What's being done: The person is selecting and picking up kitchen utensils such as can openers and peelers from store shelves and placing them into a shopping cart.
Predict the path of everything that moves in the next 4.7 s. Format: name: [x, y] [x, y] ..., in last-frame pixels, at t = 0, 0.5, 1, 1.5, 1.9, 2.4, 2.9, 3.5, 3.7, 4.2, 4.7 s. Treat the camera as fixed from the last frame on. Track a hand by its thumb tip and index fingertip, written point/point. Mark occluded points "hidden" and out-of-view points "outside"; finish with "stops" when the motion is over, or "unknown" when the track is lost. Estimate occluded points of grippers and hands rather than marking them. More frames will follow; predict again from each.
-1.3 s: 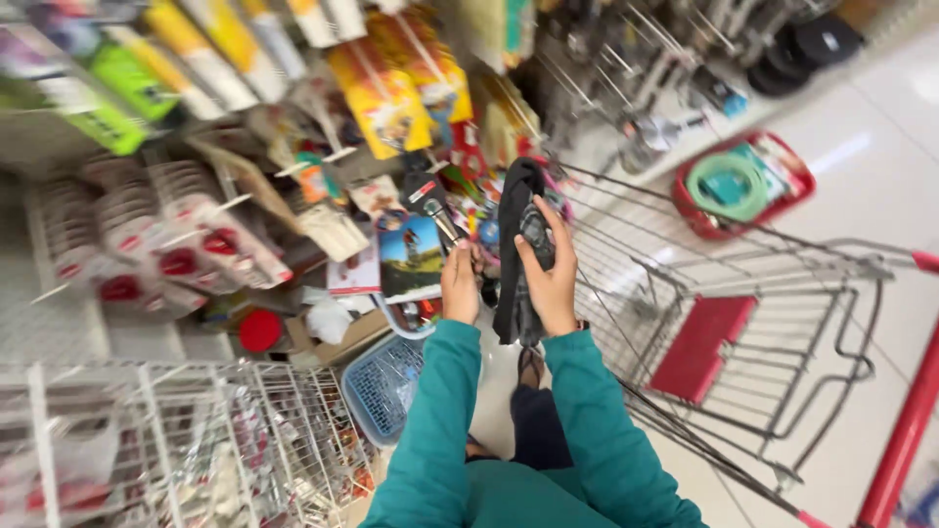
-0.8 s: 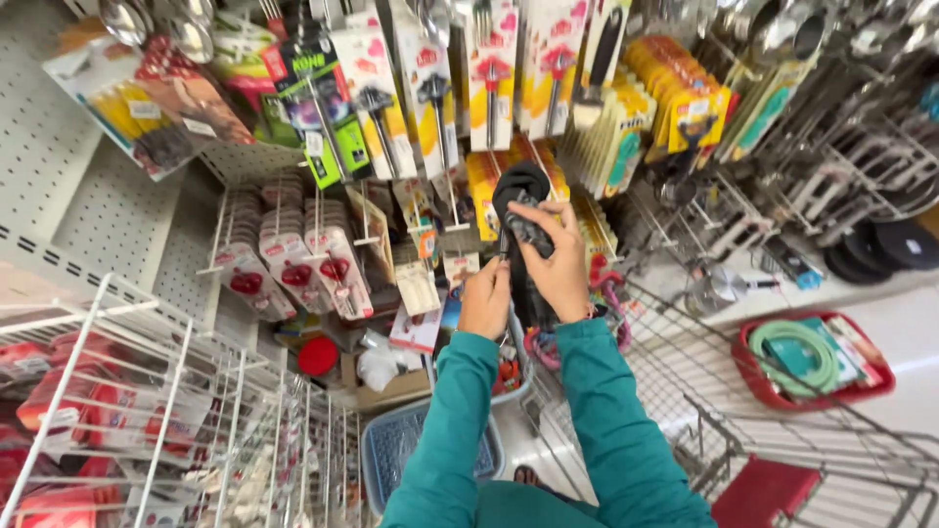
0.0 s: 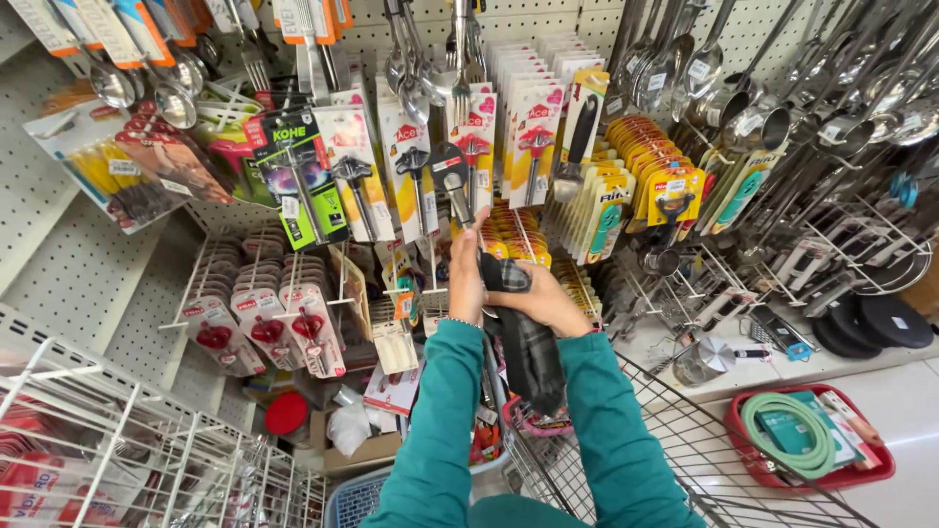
steel spoon with black card tag: [464, 210] [477, 217] [450, 231] [480, 203] [574, 360] [589, 453] [575, 332] [434, 93] [414, 19] [406, 11] outside
dark checked cloth: [525, 334] [533, 339] [575, 388] [585, 460] [585, 466] [609, 478] [636, 420] hidden hidden hidden hidden
left hand: [464, 229]/[482, 209] [493, 248]/[512, 240] [465, 259]/[478, 243] [483, 236]/[479, 221] [573, 386]/[577, 379] [580, 480]/[586, 479] [562, 354]/[567, 354] [431, 97]/[433, 108] [411, 13]/[418, 34] [402, 3]/[411, 30] [410, 25]/[380, 15]
right hand: [486, 302]/[484, 276] [502, 289]/[511, 269] [559, 382]/[570, 360] [560, 422]/[570, 400] [586, 447]/[590, 446] [607, 479]/[619, 476] [580, 337]/[580, 331] [443, 63]/[438, 66] outside outside [411, 10]/outside

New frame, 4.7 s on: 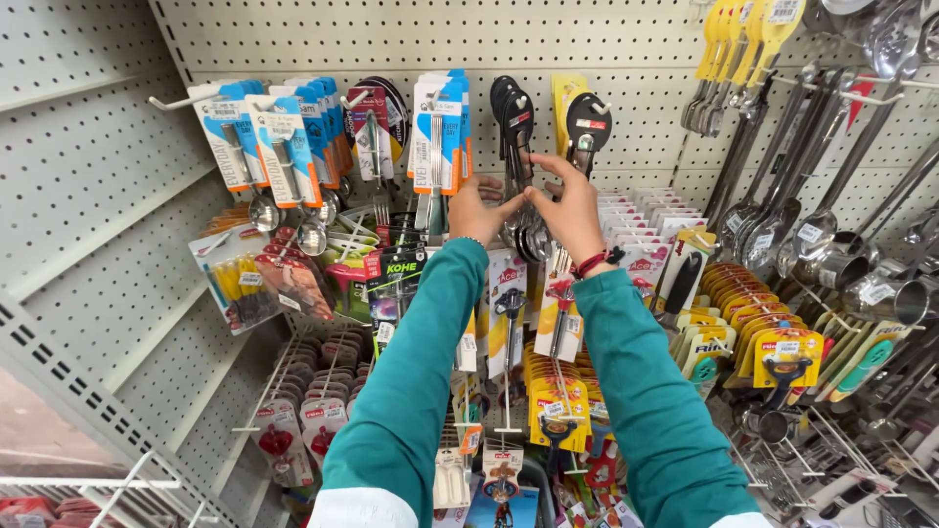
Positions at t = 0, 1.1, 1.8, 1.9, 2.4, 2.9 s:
steel spoon with black card tag: [518, 170] [522, 151] [522, 145] [522, 139] [516, 145] [522, 150]
left hand: [524, 196]/[497, 185] [523, 201]/[503, 197] [518, 154]/[496, 131] [523, 140]/[502, 120] [506, 133]/[498, 133] [500, 210]/[504, 184]
right hand: [529, 189]/[532, 155] [531, 193]/[534, 151] [534, 184]/[531, 159] [533, 180]/[530, 161] [525, 159]/[527, 147] [543, 226]/[550, 192]

